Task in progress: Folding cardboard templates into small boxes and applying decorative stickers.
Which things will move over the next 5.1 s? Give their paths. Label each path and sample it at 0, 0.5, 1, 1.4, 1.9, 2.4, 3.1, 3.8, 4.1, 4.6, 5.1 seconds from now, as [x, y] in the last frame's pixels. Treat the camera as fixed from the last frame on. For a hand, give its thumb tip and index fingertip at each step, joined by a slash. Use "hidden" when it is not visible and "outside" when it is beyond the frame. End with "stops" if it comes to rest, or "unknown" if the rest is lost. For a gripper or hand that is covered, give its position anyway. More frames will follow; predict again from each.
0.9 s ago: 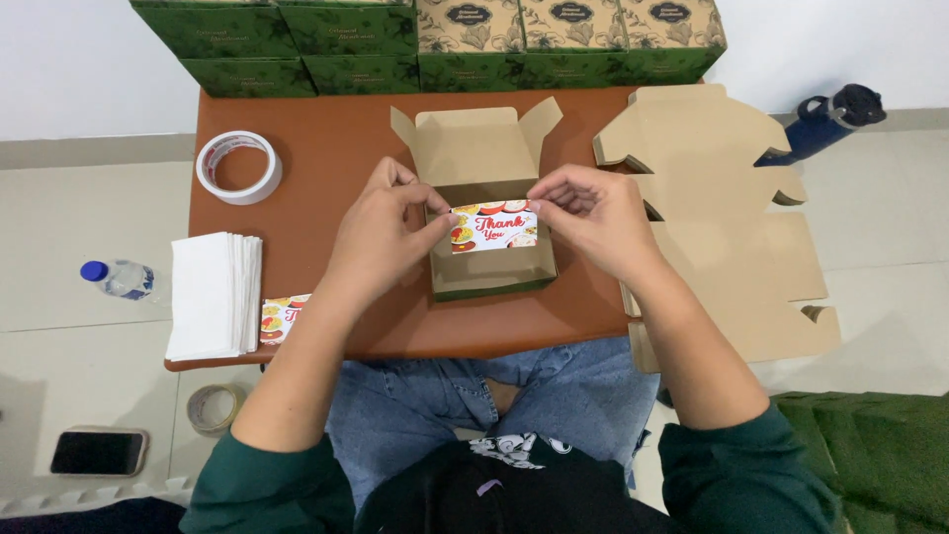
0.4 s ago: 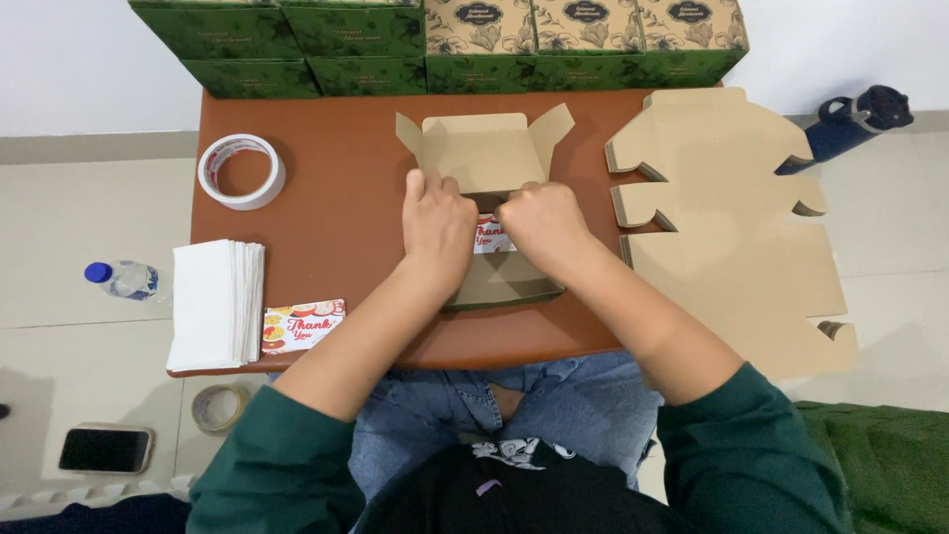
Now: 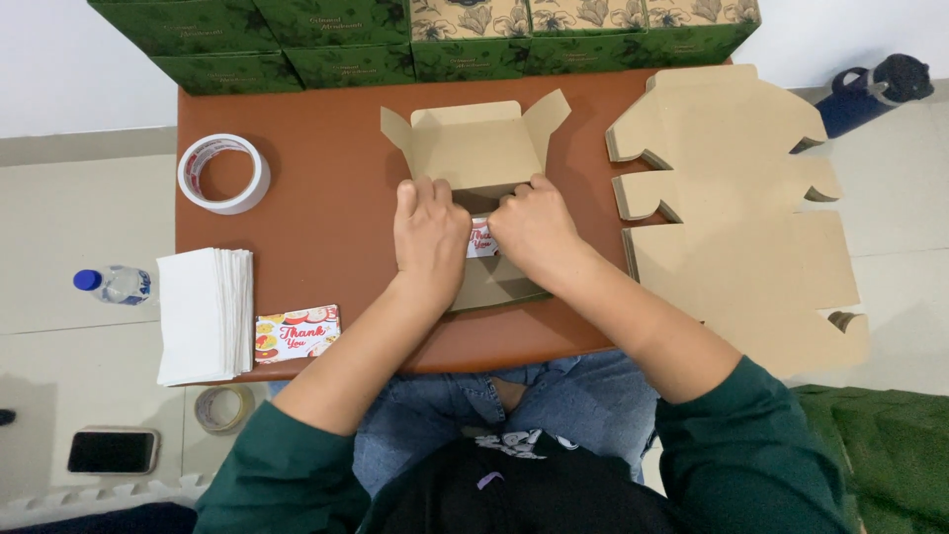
green and tan floral cardboard box: [488, 228] [488, 228] [488, 228] [488, 228] [488, 213] [472, 318] [474, 319] [492, 348] [486, 341] [479, 344] [465, 371]
left hand: [445, 211]/[444, 217] [445, 219]/[446, 223] [470, 193]/[454, 202] [355, 58]/[373, 79] [407, 86]/[403, 71] [430, 238]/[403, 166] [459, 313]/[437, 240] [457, 300]/[457, 251] [454, 298]/[456, 252] [444, 297]/[454, 253] [443, 294]/[436, 241]
right hand: [504, 216]/[511, 224] [500, 229]/[508, 228] [503, 231]/[506, 222] [623, 15]/[595, 35] [565, 77]/[554, 59] [547, 204]/[555, 144] [560, 284]/[552, 234] [559, 272]/[550, 252] [560, 274]/[549, 256] [551, 275]/[547, 259] [549, 277]/[547, 260]

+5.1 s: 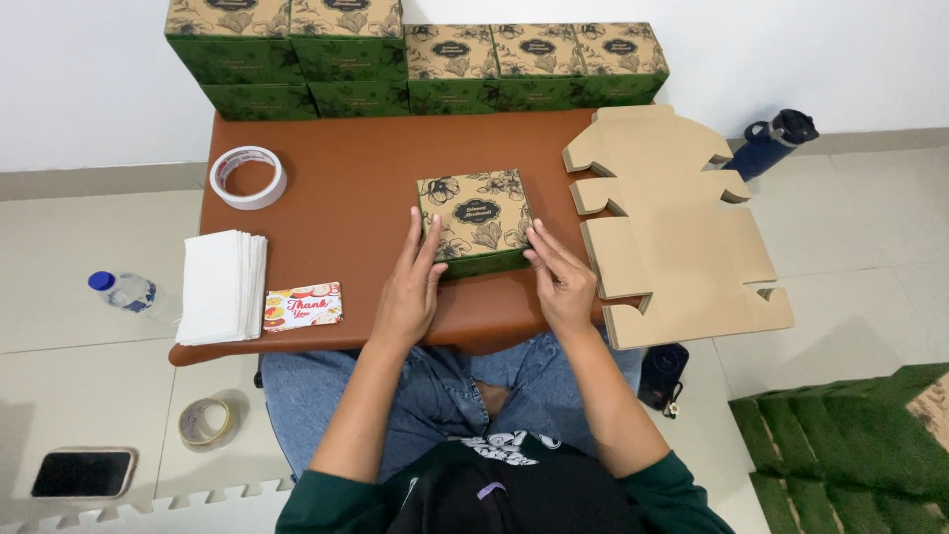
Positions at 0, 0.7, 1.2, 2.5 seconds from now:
green and tan floral cardboard box: [476, 223] [476, 217] [473, 213] [454, 31]
left hand: [443, 263]/[438, 218] [436, 271]/[413, 222] [430, 266]/[410, 219] [411, 75]/[391, 18]
right hand: [528, 250]/[525, 232] [513, 268]/[531, 225] [508, 265]/[524, 222] [495, 78]/[518, 42]

